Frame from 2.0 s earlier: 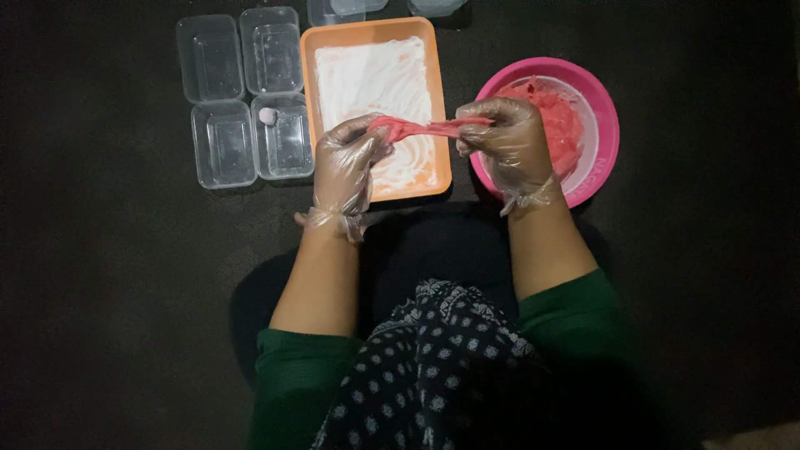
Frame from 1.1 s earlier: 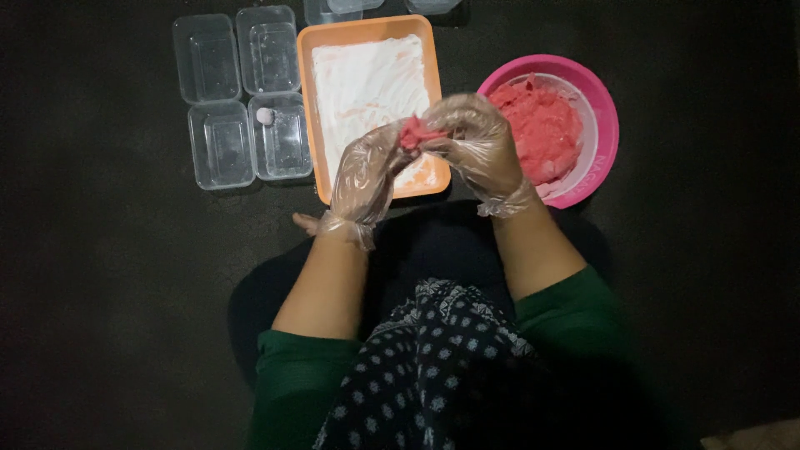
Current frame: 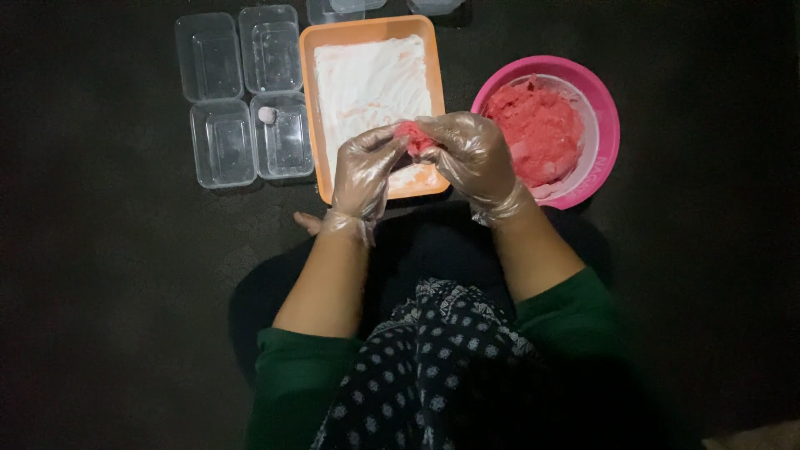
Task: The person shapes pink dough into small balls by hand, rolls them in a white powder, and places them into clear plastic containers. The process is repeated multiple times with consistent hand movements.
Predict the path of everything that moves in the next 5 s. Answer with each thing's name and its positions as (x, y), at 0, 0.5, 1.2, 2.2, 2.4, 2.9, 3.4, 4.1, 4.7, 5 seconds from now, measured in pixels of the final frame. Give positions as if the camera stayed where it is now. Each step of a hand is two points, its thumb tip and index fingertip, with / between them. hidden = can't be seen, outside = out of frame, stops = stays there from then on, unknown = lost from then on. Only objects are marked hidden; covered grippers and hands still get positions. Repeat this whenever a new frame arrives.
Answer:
small piece of pink dough: (415, 138) (426, 137) (426, 156) (421, 139) (425, 147) (426, 150) (428, 140) (395, 110) (423, 146) (425, 141)
left hand: (411, 133)/(407, 127) (427, 145)/(418, 127) (419, 155)/(412, 145) (414, 144)/(409, 133) (415, 146)/(410, 138) (441, 169)/(428, 140) (420, 147)/(413, 141) (392, 122)/(387, 105) (426, 153)/(426, 136) (410, 140)/(413, 133)
right hand: (416, 152)/(417, 119) (418, 155)/(423, 121) (422, 179)/(418, 135) (449, 135)/(435, 112) (432, 173)/(427, 119) (421, 161)/(427, 135) (436, 140)/(442, 137) (474, 120)/(471, 103) (422, 173)/(431, 123) (425, 169)/(425, 109)

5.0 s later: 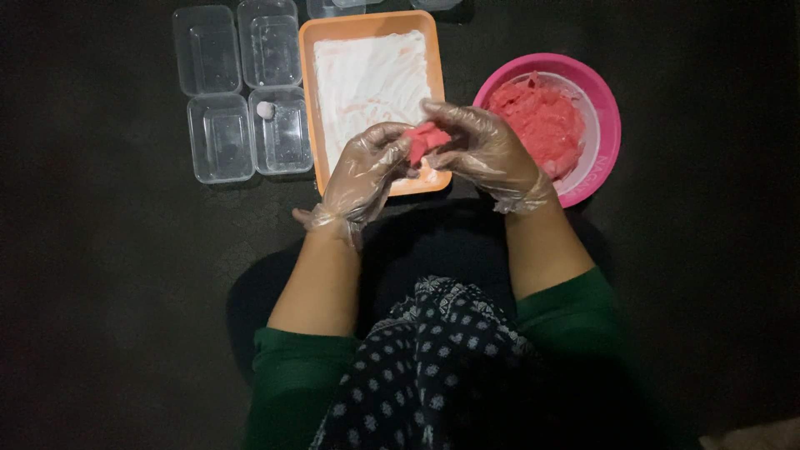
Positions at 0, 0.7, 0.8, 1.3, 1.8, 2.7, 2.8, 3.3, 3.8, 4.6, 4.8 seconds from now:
small piece of pink dough: (426, 140) (420, 143) (417, 142) (384, 111) (419, 127) (405, 131) (404, 134) (410, 141) (417, 141) (405, 149) (420, 158)
left hand: (410, 138)/(413, 132) (414, 140)/(412, 133) (410, 139)/(408, 133) (376, 115)/(386, 105) (413, 126)/(420, 106) (417, 125)/(431, 120) (418, 127)/(430, 120) (410, 130)/(409, 116) (434, 151)/(425, 125) (398, 131)/(401, 101) (414, 143)/(422, 104)
right hand: (426, 168)/(426, 108) (432, 148)/(446, 141) (435, 149)/(446, 145) (477, 117)/(472, 100) (424, 144)/(429, 125) (409, 146)/(404, 118) (403, 144)/(400, 126) (408, 164)/(410, 116) (421, 141)/(426, 123) (431, 139)/(423, 108) (441, 144)/(430, 70)

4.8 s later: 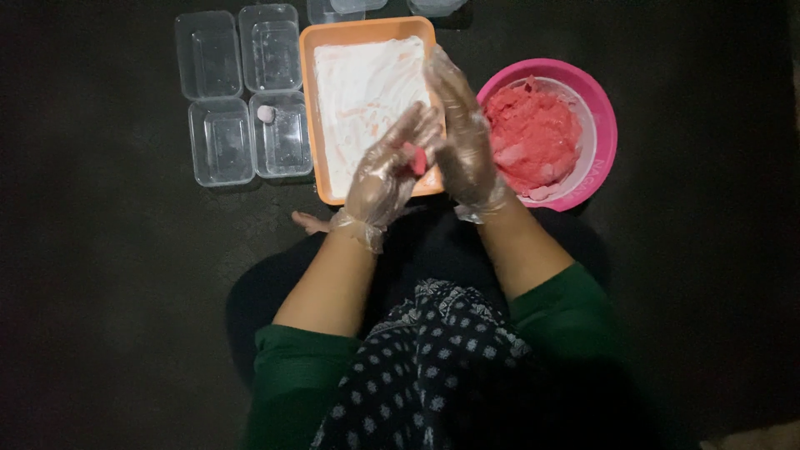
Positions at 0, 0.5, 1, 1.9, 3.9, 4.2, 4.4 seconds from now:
small piece of pink dough: (418, 160) hidden hidden (405, 171) hidden hidden (402, 165)
left hand: (412, 145)/(420, 107) (312, 132)/(377, 90) (416, 143)/(401, 123) (331, 132)/(393, 81) (311, 120)/(350, 72) (321, 184)/(338, 105) (357, 148)/(409, 120)
right hand: (438, 145)/(426, 73) (362, 231)/(340, 150) (368, 256)/(330, 173) (401, 187)/(387, 105) (378, 254)/(331, 128) (375, 232)/(361, 117) (409, 192)/(383, 77)

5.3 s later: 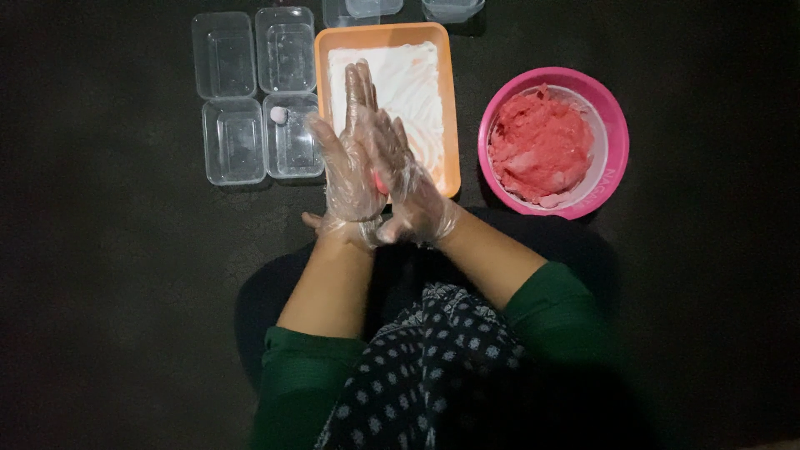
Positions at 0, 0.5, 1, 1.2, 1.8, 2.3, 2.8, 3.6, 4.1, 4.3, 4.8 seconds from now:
small piece of pink dough: (380, 183) (396, 172) (412, 163) (389, 173) (419, 171) (398, 183) (397, 184) (395, 185) (414, 166) (421, 168) (389, 150)
left hand: (315, 122)/(354, 66) (451, 116)/(435, 94) (344, 131)/(391, 79) (311, 127)/(360, 70) (358, 130)/(395, 89) (355, 144)/(386, 111) (394, 146)/(418, 119) (327, 151)/(362, 108) (406, 131)/(430, 95) (417, 134)/(432, 107) (339, 122)/(381, 93)
right hand: (394, 239)/(374, 135) (395, 191)/(398, 85) (405, 189)/(404, 86) (393, 216)/(384, 113) (413, 186)/(419, 74) (400, 219)/(385, 115) (393, 243)/(382, 119) (395, 225)/(372, 115) (429, 185)/(409, 80) (450, 137)/(442, 47) (394, 167)/(389, 126)

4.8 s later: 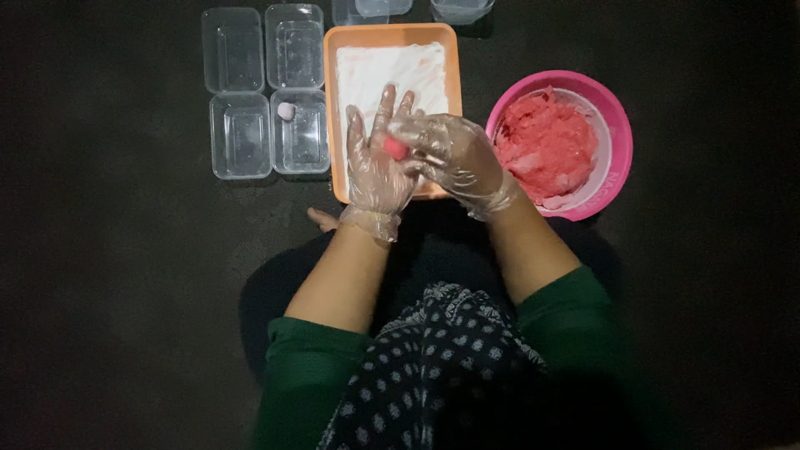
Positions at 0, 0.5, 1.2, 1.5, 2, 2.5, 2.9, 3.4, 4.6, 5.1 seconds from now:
small piece of pink dough: (396, 148) (416, 101) (392, 113) (393, 115) (392, 112) (390, 109) (377, 100) (353, 82) stops
left hand: (348, 119)/(389, 91) (311, 114)/(336, 92) (282, 96)/(304, 75) (299, 99)/(311, 73) (291, 94)/(308, 74) (297, 91)/(312, 72) (292, 90)/(311, 72) (298, 92)/(313, 71) stops
right hand: (402, 165)/(398, 124) (411, 110)/(411, 95) (393, 123)/(389, 102) (402, 135)/(398, 91) (373, 144)/(376, 100) (395, 167)/(396, 118) (369, 140)/(366, 96) (400, 125)/(423, 89) (382, 138)/(389, 103) (373, 144)/(369, 102)

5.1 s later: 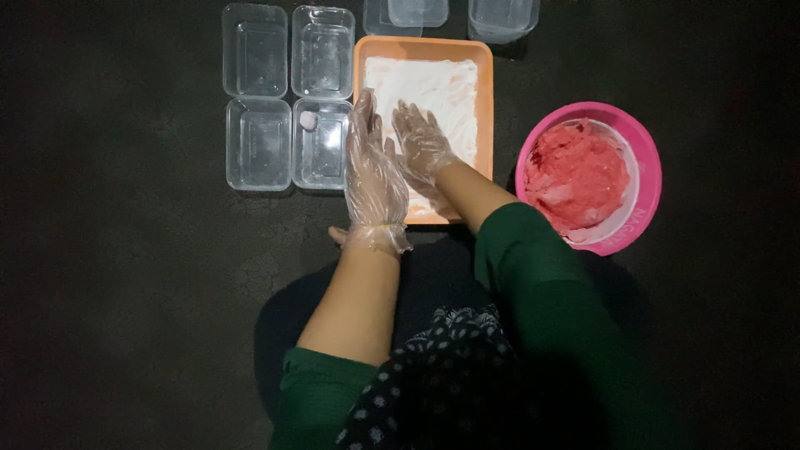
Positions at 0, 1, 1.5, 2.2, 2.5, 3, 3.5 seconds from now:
small piece of pink dough: (422, 120) (422, 120) (405, 121) (414, 136) (350, 138) (252, 118) (250, 112)
left hand: (351, 115)/(361, 90) (345, 115)/(359, 89) (349, 113)/(357, 90) (332, 122)/(345, 96) (276, 144)/(289, 109) (200, 193)/(217, 166) (213, 189)/(235, 167)
right hand: (395, 157)/(394, 113) (435, 144)/(419, 141) (404, 132)/(408, 121) (410, 113)/(414, 95) (379, 107)/(380, 92) (328, 107)/(332, 102) (324, 115)/(331, 115)

